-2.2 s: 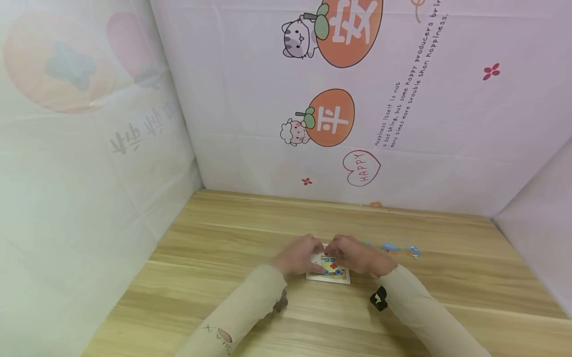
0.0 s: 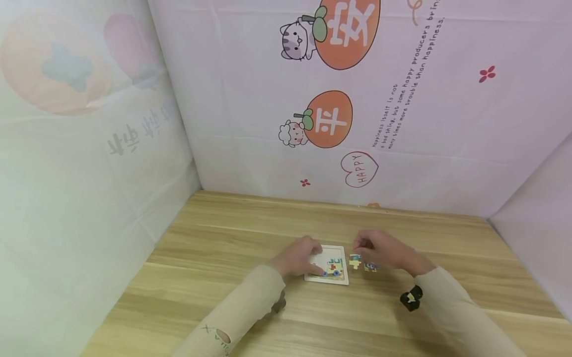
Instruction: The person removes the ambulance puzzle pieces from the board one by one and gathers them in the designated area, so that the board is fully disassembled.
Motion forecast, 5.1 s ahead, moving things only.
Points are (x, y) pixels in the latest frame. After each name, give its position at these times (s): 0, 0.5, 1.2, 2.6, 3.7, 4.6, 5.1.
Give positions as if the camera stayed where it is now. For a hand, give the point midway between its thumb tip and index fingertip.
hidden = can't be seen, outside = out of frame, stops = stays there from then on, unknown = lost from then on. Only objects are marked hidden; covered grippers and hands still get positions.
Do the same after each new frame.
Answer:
yellow puzzle piece with window: (355, 261) (384, 266) (395, 267) hidden hidden hidden (394, 269)
puzzle piece with red cross: (336, 265) (336, 265) (336, 265) (336, 265) (336, 264) (337, 263) (353, 259)
left hand: (328, 263) (329, 263) (329, 262) (334, 263) (340, 265) stops
right hand: (361, 251) (390, 256) (399, 259) (360, 259) (343, 264) (342, 257) (358, 253)

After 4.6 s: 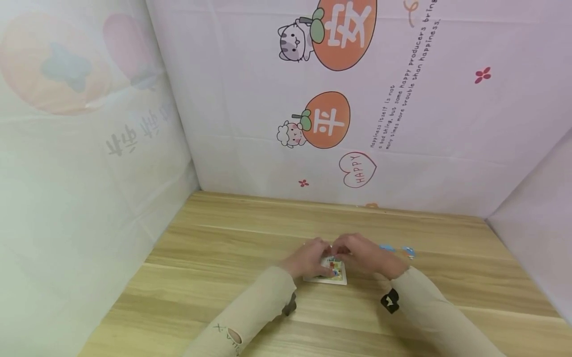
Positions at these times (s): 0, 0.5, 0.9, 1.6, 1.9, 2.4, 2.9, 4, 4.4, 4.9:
puzzle piece with red cross: (335, 263) (351, 258) (376, 261) (415, 263) (415, 267) stops
left hand: (339, 265) (339, 265) (339, 265) (338, 265) (338, 265) (338, 265) (330, 260) (319, 270) stops
right hand: (340, 257) (356, 253) (380, 256) (419, 257) (419, 262) (415, 265) (393, 259) (323, 268) (324, 273) (321, 269)

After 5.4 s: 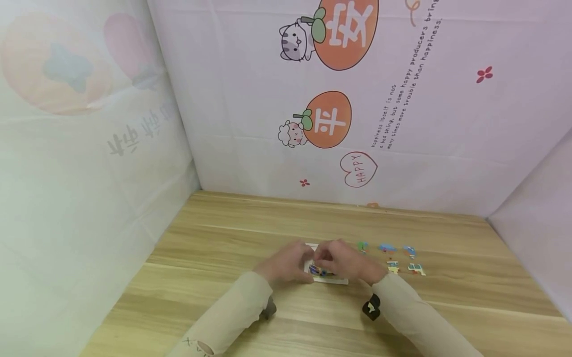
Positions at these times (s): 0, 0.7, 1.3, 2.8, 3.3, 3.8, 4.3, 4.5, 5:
puzzle piece with dark blue stripe: (316, 269) (332, 266) (363, 276) (374, 283) stops
right hand: (321, 264) (338, 260) (369, 269) (375, 275) (350, 269) (338, 278) (340, 279) (338, 276) (335, 272)

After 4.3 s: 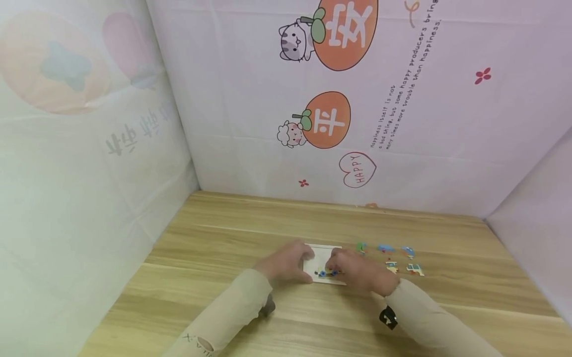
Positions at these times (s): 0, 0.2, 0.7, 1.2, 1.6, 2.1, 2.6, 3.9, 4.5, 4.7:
wide puzzle piece with blue wheel: (324, 274) (324, 273) (324, 272) (324, 271) (329, 270) (342, 272) (373, 270) (397, 284) stops
right hand: (339, 279) (337, 276) (334, 272) (336, 269) (341, 266) (357, 268) (383, 269) (407, 282) (374, 271) (364, 268)

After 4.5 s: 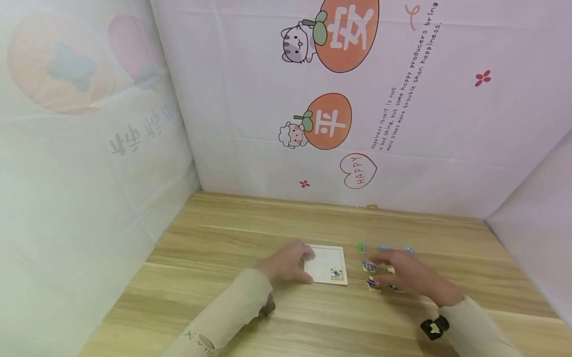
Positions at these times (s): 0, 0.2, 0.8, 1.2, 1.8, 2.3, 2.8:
corner puzzle piece with blue wheel: (336, 274) (336, 274) (337, 274) (336, 272) (339, 269) (360, 268) (400, 274)
right hand: (375, 272) (364, 268) (346, 276) (343, 272) (346, 263) (369, 263) (407, 268)

